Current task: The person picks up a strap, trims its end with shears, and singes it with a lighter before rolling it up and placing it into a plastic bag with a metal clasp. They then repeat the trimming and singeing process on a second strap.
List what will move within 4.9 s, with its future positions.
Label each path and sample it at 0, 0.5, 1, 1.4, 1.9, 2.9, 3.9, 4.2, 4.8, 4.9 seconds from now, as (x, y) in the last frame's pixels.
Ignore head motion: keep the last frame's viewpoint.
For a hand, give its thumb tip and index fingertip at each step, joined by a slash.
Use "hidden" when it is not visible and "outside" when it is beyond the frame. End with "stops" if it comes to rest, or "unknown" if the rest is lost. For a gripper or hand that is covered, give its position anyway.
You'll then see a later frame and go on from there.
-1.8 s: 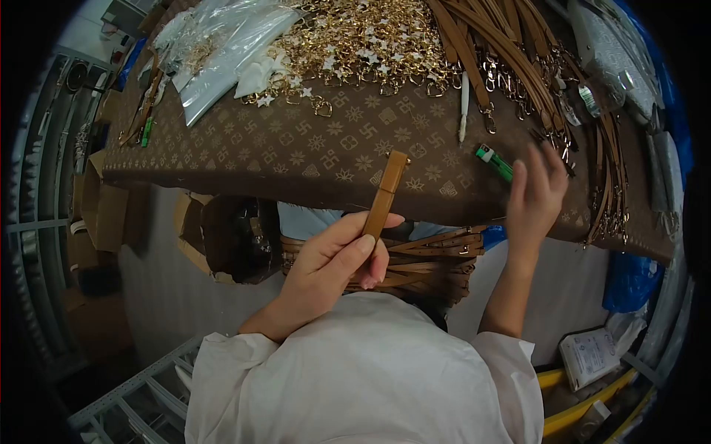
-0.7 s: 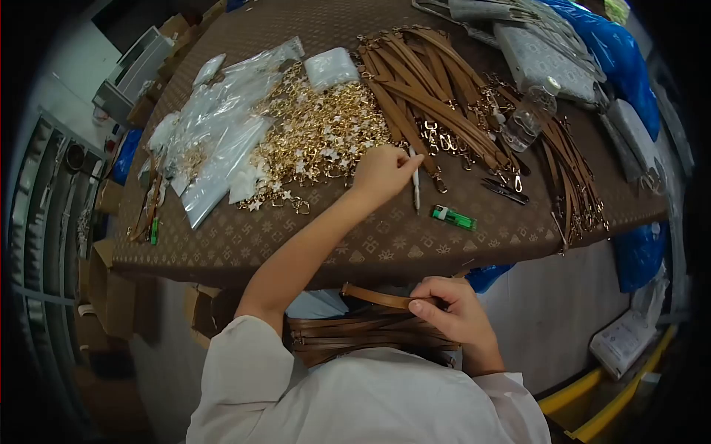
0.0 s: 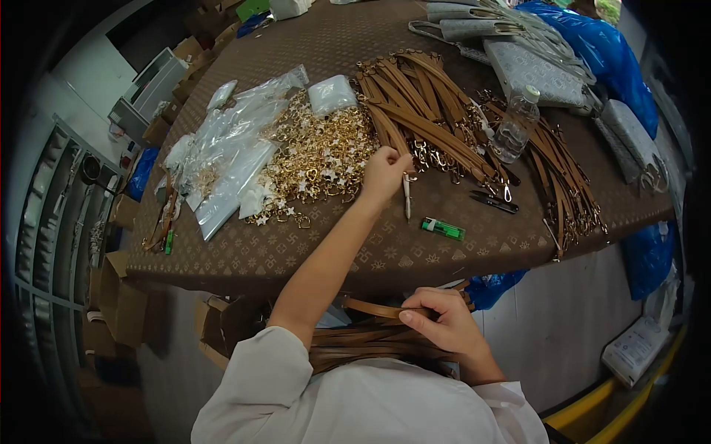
short brown leather strap with clasp: (391, 313) (290, 318) (268, 279) (228, 299) (336, 314) (354, 307) (377, 284) (322, 317) hidden hidden
short brown leather strap with clasp: (388, 129) (313, 234) (276, 269) (232, 305) (333, 306) (351, 312) (376, 289) (318, 323) hidden hidden
long brown leather strap with buckle: hidden hidden hidden hidden hidden hidden (389, 323) (368, 331) (329, 260) (329, 273)
left hand: (408, 155)/(400, 164) (286, 287)/(304, 281) (244, 304)/(263, 316) (160, 332)/(187, 363) (341, 330)/(343, 304) (344, 294)/(348, 329) (389, 343)/(374, 309) (326, 353)/(307, 340) (228, 257)/(271, 230) (265, 277)/(296, 233)
right hand: (403, 316)/(405, 313) (301, 300)/(309, 292) (275, 274)/(272, 251) (260, 295)/(248, 279) (360, 329)/(350, 340) (382, 314)/(376, 296) (392, 333)/(394, 327) (397, 337)/(395, 325) (392, 306)/(392, 299) (376, 327)/(375, 328)

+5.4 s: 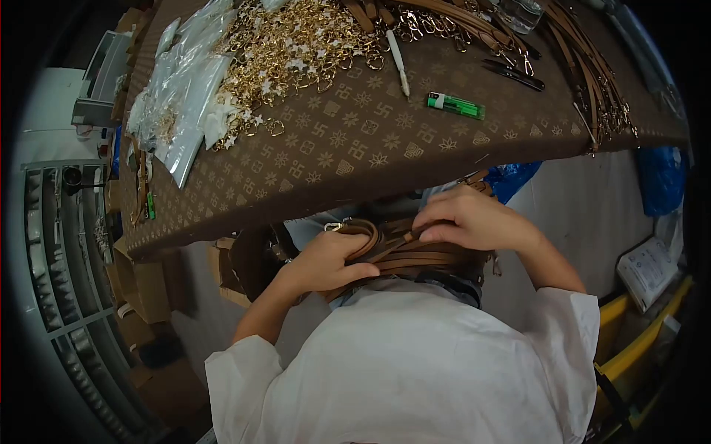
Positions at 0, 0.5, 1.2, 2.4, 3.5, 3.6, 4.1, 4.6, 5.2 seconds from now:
long brown leather strap with buckle: (375, 242) (313, 236) (318, 236) (308, 197) (309, 207) (309, 211) (313, 214) (314, 211) (308, 210)
small black thread shears: (515, 74) (515, 74) (515, 74) (515, 74) (418, 197) (391, 240) (367, 253) (371, 249) (376, 244)
left hand: (380, 275)/(359, 248) (237, 238)/(283, 233) (237, 238)/(290, 270) (328, 191)/(329, 188) (324, 214)/(334, 211) (324, 217)/(335, 214) (327, 224)/(339, 221) (327, 221)/(341, 216) (324, 218)/(336, 214)
right hand: (422, 242)/(422, 232) (424, 250)/(399, 242) (425, 243)/(392, 243) (365, 215)/(360, 216) (430, 188)/(411, 180) (386, 252)/(371, 223) (376, 270)/(358, 235) unknown

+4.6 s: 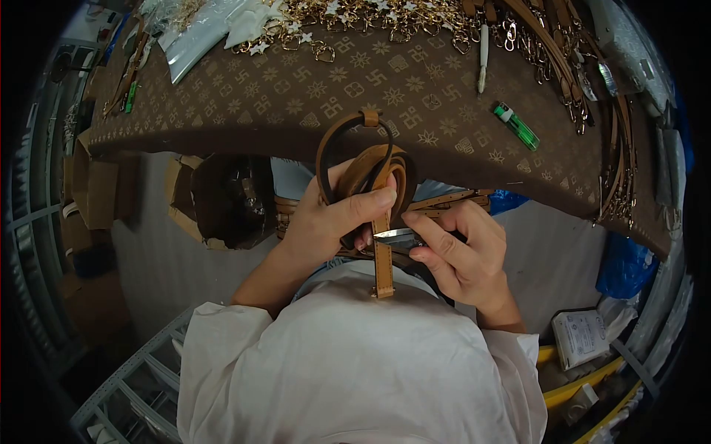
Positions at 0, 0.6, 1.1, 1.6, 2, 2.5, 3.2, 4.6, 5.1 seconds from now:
long brown leather strap with buckle: (369, 169) (363, 165) (359, 166) (360, 167) (361, 166) (334, 142) (321, 167) (393, 148) (383, 131)
small black thread shears: (414, 236) (422, 233) (405, 242) (402, 242) (469, 200) (576, 138) stops
left hand: (389, 188)/(394, 186) (387, 184)/(392, 182) (383, 186)/(388, 183) (381, 185)/(389, 186) (384, 185)/(384, 183) (369, 153)/(366, 141) (354, 173)/(348, 157) (404, 167)/(406, 158) (377, 122)/(389, 121)

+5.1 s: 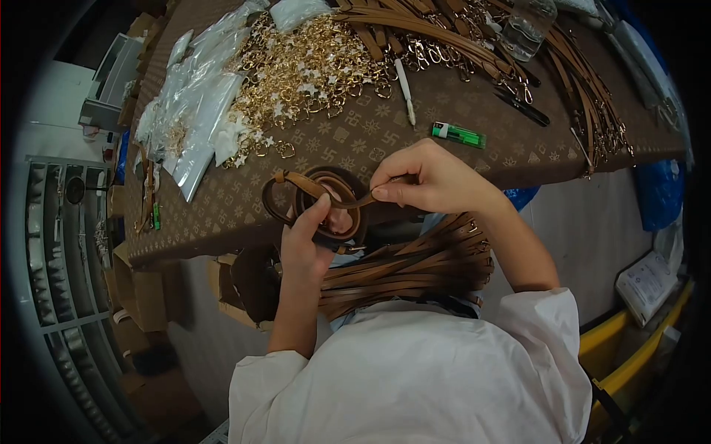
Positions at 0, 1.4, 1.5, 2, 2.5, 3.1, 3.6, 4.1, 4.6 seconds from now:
long brown leather strap with buckle: (324, 203) (302, 207) (310, 209) (326, 218) (330, 217) (328, 216) (329, 215) (322, 222) (329, 227)
green lighter: (459, 134) (392, 201) (399, 212) (393, 228) (401, 228) (383, 224) (382, 218) (461, 142) (485, 128)
left hand: (319, 198)/(329, 193) (300, 200)/(309, 186) (313, 202)/(319, 190) (326, 210)/(329, 201) (328, 209)/(328, 201) (327, 210)/(328, 201) (326, 209)/(327, 203) (307, 211)/(313, 208) (325, 219)/(335, 217)
right hand: (378, 195)/(378, 196) (397, 200)/(386, 209) (401, 203)/(386, 210) (395, 208)/(375, 224) (394, 207)/(390, 228) (381, 204)/(382, 229) (384, 196)/(380, 225) (458, 145)/(463, 133) (367, 236)/(373, 234)

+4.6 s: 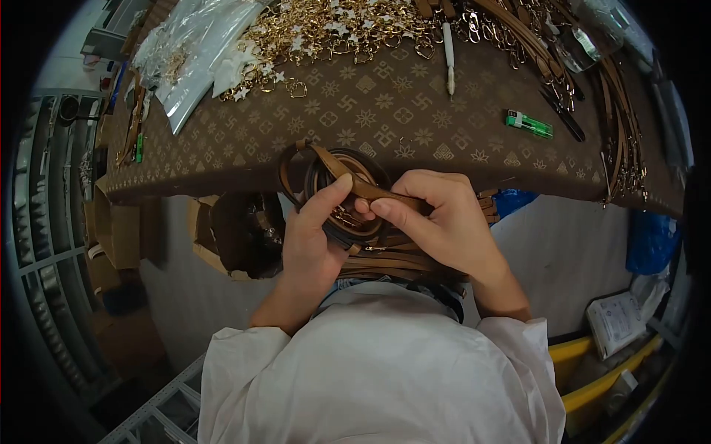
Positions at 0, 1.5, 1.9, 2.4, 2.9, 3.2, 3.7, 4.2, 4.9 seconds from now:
long brown leather strap with buckle: (339, 189) (320, 181) (325, 184) (324, 181) (325, 182) (332, 186) (332, 177) (340, 186) (337, 197)
small black thread shears: (564, 115) (564, 115) (564, 115) (564, 115) (564, 115) (564, 115) (565, 111) (424, 236) (405, 246)
left hand: (336, 178)/(347, 177) (351, 192)/(335, 185) (357, 196)/(344, 190) (359, 193)/(340, 188) (365, 199)/(347, 189) (386, 203)/(368, 186) (362, 192)/(362, 197) (371, 208)/(373, 206) (369, 217)/(368, 216)
right hand: (384, 208)/(390, 207) (404, 234)/(371, 228) (395, 226)/(377, 238) (399, 235)/(374, 234) (403, 241)/(373, 231) (407, 225)/(392, 219) (565, 116)/(569, 112) (433, 237)/(430, 191) (413, 267)/(409, 226)

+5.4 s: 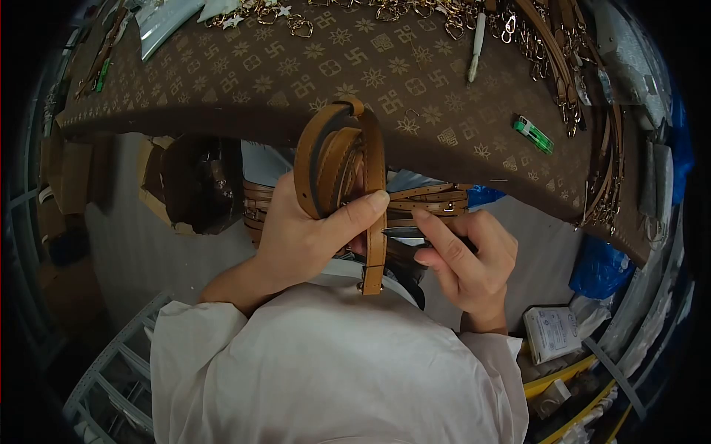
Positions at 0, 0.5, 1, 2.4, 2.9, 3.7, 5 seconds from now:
long brown leather strap with buckle: (341, 161) (341, 161) (341, 164) (338, 156) (337, 153) (330, 165) (438, 88)
small black thread shears: (409, 235) (410, 237) (409, 236) (475, 185) (546, 94) stops
left hand: (381, 195)/(376, 189) (383, 200)/(378, 188) (382, 198)/(376, 191) (378, 184)/(371, 181) (373, 184)/(364, 176) (257, 133)/(335, 185) (129, 40)/(127, 41)
right hand: (411, 258)/(420, 213) (411, 262)/(421, 217) (410, 261)/(423, 218) (462, 202)/(485, 166) (363, 196)/(375, 152) (341, 189)/(368, 128) (400, 129)/(462, 54)

